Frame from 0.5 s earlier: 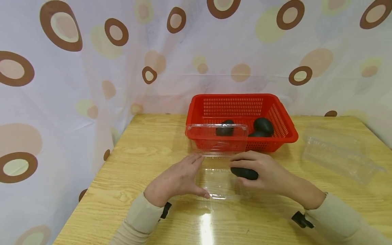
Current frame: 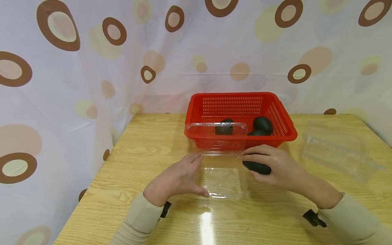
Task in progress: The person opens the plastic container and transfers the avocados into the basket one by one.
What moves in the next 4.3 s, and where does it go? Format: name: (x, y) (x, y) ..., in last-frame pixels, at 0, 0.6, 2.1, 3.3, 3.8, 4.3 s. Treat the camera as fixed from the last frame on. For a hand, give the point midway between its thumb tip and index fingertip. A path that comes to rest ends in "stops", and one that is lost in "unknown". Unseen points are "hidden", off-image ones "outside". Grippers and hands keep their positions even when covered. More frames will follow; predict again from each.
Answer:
dark green avocado: (257, 167) (267, 145) (258, 122) (242, 120) (244, 122) (240, 127)
right hand: (247, 163) (257, 143) (252, 125) (239, 123) stops

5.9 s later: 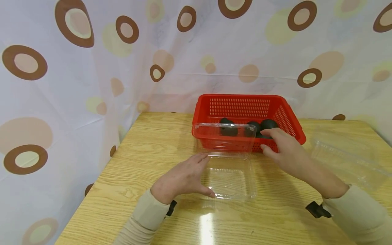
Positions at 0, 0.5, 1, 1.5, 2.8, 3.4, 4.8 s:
clear plastic clamshell container: (225, 160) (225, 161) (225, 161) (225, 161) (215, 159) (201, 159) (168, 154)
right hand: (262, 139) (253, 156) (242, 167) (237, 173) (228, 172) (214, 168) (186, 162)

